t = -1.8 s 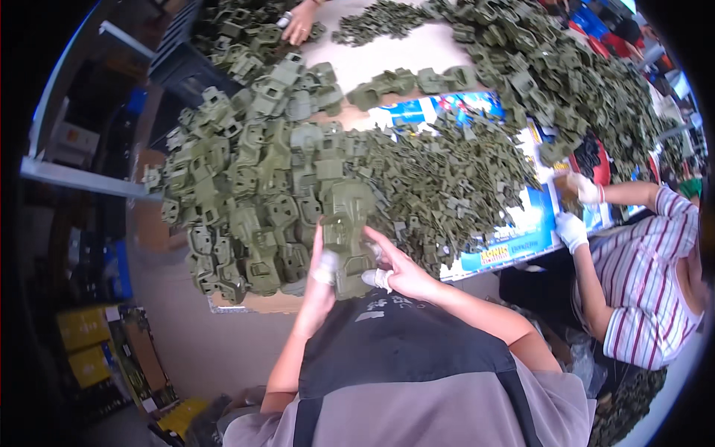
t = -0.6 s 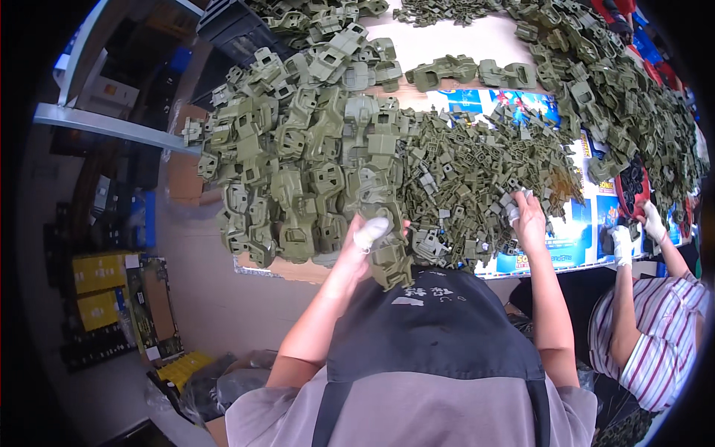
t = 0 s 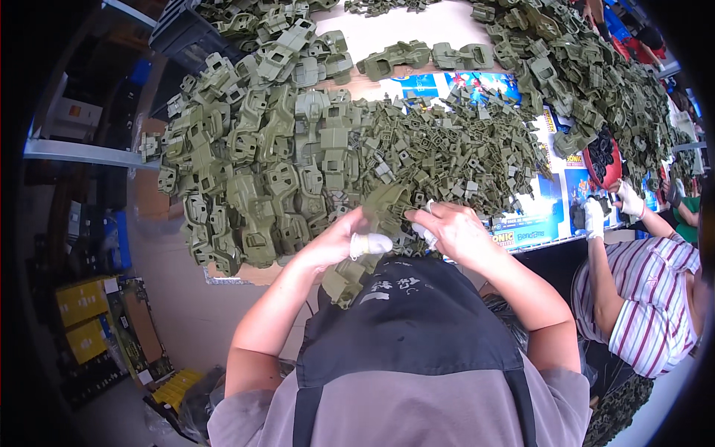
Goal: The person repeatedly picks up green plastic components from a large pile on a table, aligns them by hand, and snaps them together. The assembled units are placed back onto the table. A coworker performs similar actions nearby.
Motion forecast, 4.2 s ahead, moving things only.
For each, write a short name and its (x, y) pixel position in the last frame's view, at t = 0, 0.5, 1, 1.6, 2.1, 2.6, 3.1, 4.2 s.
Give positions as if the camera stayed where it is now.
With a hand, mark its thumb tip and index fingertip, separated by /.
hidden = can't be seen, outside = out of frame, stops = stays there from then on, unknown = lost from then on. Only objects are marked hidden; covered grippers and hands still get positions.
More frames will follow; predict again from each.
green plastic toy car body shell: (366, 244) (372, 257) (352, 234) (369, 245) (356, 244) (312, 213) (339, 192) (337, 210)
green plastic toy car chassis: hidden hidden hidden hidden hidden (371, 238) (357, 198) (352, 205)
left hand: (385, 246)/(388, 202) (389, 270)/(389, 228) (330, 203)/(344, 198) (370, 216)/(375, 216) (347, 220)/(358, 215) (290, 199)/(314, 189) (348, 216)/(321, 182) (343, 208)/(308, 183)
right hand: (432, 233)/(414, 214) (427, 243)/(406, 229) (430, 169)/(439, 163) (409, 274)/(392, 271) (385, 279)/(370, 268) (389, 249)/(370, 222) (386, 242)/(383, 194) (383, 250)/(385, 209)

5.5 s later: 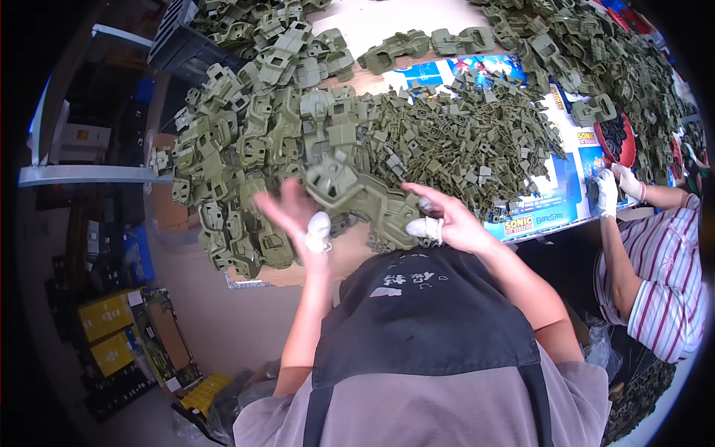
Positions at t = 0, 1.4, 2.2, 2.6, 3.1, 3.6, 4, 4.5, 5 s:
green plastic toy car body shell: (363, 203) (413, 260) (388, 252) (404, 253) (403, 224) (418, 215) (586, 110) hidden hidden
green plastic toy car chassis: (374, 207) (415, 263) (388, 254) (408, 256) (405, 224) (428, 212) (586, 110) hidden hidden
green plastic toy car body shell: hidden hidden hidden hidden hidden hidden hidden (162, 158) (217, 129)
left hand: (327, 213)/(284, 178) (404, 266)/(423, 230) (400, 270)/(384, 225) (396, 267)/(390, 227) (409, 237)/(398, 179) (386, 250)/(353, 181) (358, 172)/(310, 120) (175, 168)/(147, 147) (166, 174)/(160, 151)
right hand: (410, 229)/(404, 189) (434, 262)/(426, 238) (392, 263)/(373, 221) (415, 251)/(381, 222) (426, 239)/(413, 168) (463, 233)/(459, 178) (586, 124)/(588, 112) (585, 108)/(583, 94) (434, 128)/(420, 104)

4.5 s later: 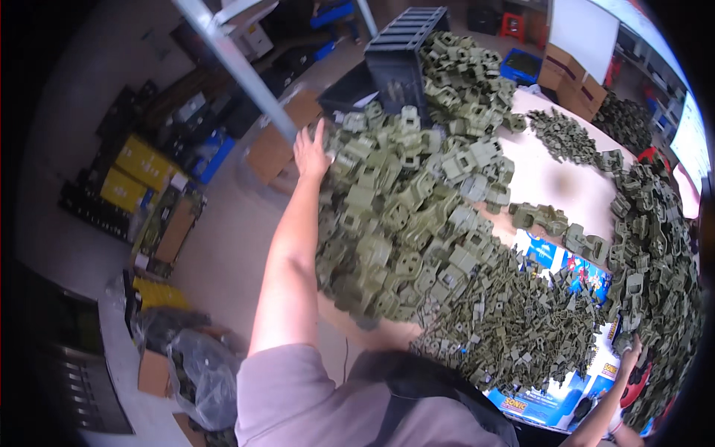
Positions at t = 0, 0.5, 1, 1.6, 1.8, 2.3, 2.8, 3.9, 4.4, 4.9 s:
green plastic toy car body shell: (324, 140) (403, 190) (487, 299) (461, 333) (419, 296) hidden hidden hidden hidden (522, 246)
green plastic toy car chassis: hidden (404, 195) (490, 300) (461, 337) (472, 344) hidden hidden (457, 359) stops
green plastic toy car shell: (538, 217) (538, 217) (538, 217) (538, 217) (538, 217) (547, 223) (538, 186) (362, 145) (381, 179) hidden
green plastic toy car shell: (587, 244) (587, 244) (587, 244) (587, 244) (587, 244) (583, 247) (586, 229) (681, 300) (653, 307) hidden
left hand: (326, 156)/(320, 120) (341, 183)/(345, 155) (441, 362)/(459, 371) (436, 357)/(439, 307) (419, 310)/(416, 269) (530, 244)/(542, 230) (531, 212)/(531, 204) (356, 154)/(375, 155) (391, 194)/(385, 184) (517, 258)/(512, 243)
right hand: (630, 347)/(637, 335) (528, 318)/(534, 295) (497, 333)/(497, 308) (458, 378)/(497, 338) (462, 381)/(494, 348) (592, 264)/(593, 237) (581, 260)/(587, 237) unknown

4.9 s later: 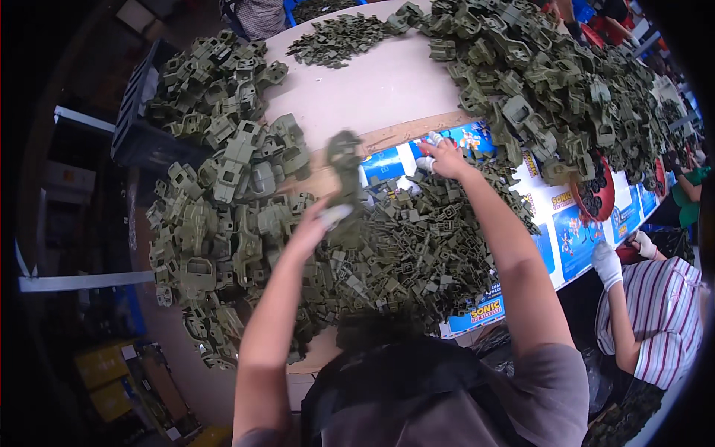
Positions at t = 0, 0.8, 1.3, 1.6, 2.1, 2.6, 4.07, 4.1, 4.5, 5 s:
green plastic toy car body shell: (346, 190) (320, 272) (333, 317) (336, 325) (340, 351) (344, 362) (357, 348) (358, 348) (363, 356) (302, 317)
left hand: (346, 210)/(338, 193) (301, 282)/(323, 258) (313, 314)/(324, 287) (326, 320)/(328, 298) (348, 361)/(351, 313) (361, 371)/(358, 332) (355, 326)/(366, 325) (357, 326)/(368, 325) (364, 336)/(367, 326) (279, 318)/(298, 304)
right hand: (423, 164)/(421, 145) (428, 302)/(423, 288) (405, 284)/(412, 276) (400, 297)/(402, 290) (387, 334)/(374, 324) (391, 342)/(369, 337) (398, 367)/(378, 363) (399, 367)/(378, 364) (396, 376)/(380, 374) (412, 332)/(399, 313)

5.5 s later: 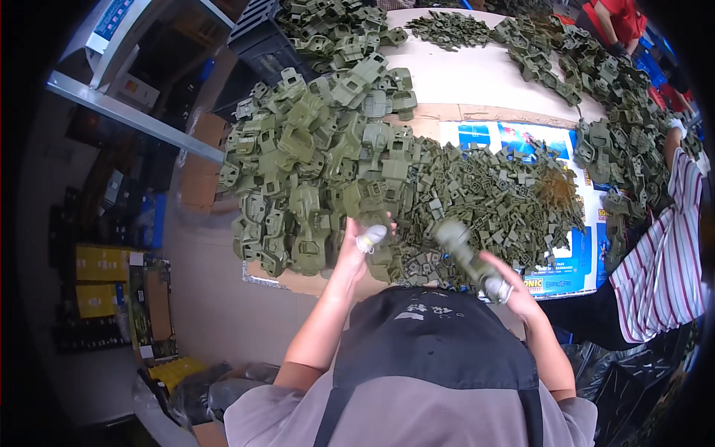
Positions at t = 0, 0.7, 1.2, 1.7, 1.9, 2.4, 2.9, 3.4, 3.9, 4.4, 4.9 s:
green plastic toy car body shell: (374, 229) (398, 219) (397, 223) (445, 292) (441, 295) (439, 294) (441, 293) (417, 277) (437, 295) (598, 180) hidden
green plastic toy car chassis: (467, 257) (424, 227) (420, 227) (459, 290) (460, 290) (450, 287) (450, 286) (431, 269) (462, 290) (602, 177) hidden
left hand: (366, 221)/(376, 207) (410, 233)/(383, 203) (397, 229)/(385, 211) (431, 290)/(455, 264) (438, 300)/(453, 266) (431, 294)/(457, 266) (426, 294)/(450, 266) (410, 295)/(416, 258) (408, 297)/(415, 259) (448, 173)/(458, 151) (456, 165)/(455, 153)
right hand: (487, 286)/(482, 253) (430, 274)/(441, 228) (446, 257)/(430, 239) (465, 300)/(457, 272) (452, 298)/(449, 275) (455, 297)/(449, 273) (449, 295)/(446, 275) (413, 297)/(411, 254) (429, 283)/(410, 250) (605, 198)/(602, 194) (522, 167)/(519, 156)

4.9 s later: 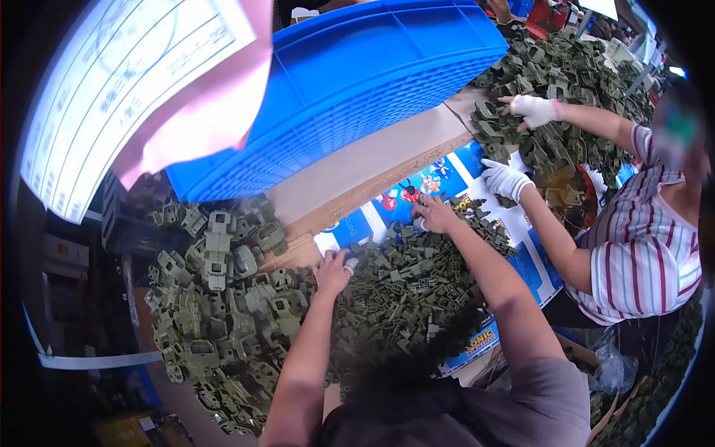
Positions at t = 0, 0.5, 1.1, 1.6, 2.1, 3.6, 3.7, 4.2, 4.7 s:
large blue plastic crate: (346, 95) (346, 95) (337, 101) (349, 133) (361, 164) (315, 182) stops
green plastic toy car body shell: hidden hidden hidden hidden hidden (307, 267) (338, 273) (343, 379) (296, 398)
green plastic toy car chassis: hidden hidden hidden hidden hidden (310, 269) (341, 276) (349, 381) (362, 349)
left hand: (351, 265)/(346, 252) (322, 276)/(304, 251) (245, 211)/(217, 204) (231, 206)/(219, 202) (232, 214)/(226, 207) (317, 313)/(308, 267) (335, 335)/(343, 298) (368, 403)/(312, 373) (295, 411)/(273, 379)
right hand: (420, 224)/(413, 212) (451, 242)/(440, 226) (477, 174)/(472, 165) (485, 62)/(460, 61) (494, 77)/(483, 72) (400, 320)/(401, 283) (370, 314)/(383, 268) (382, 397)/(363, 357) (382, 372)/(382, 335)

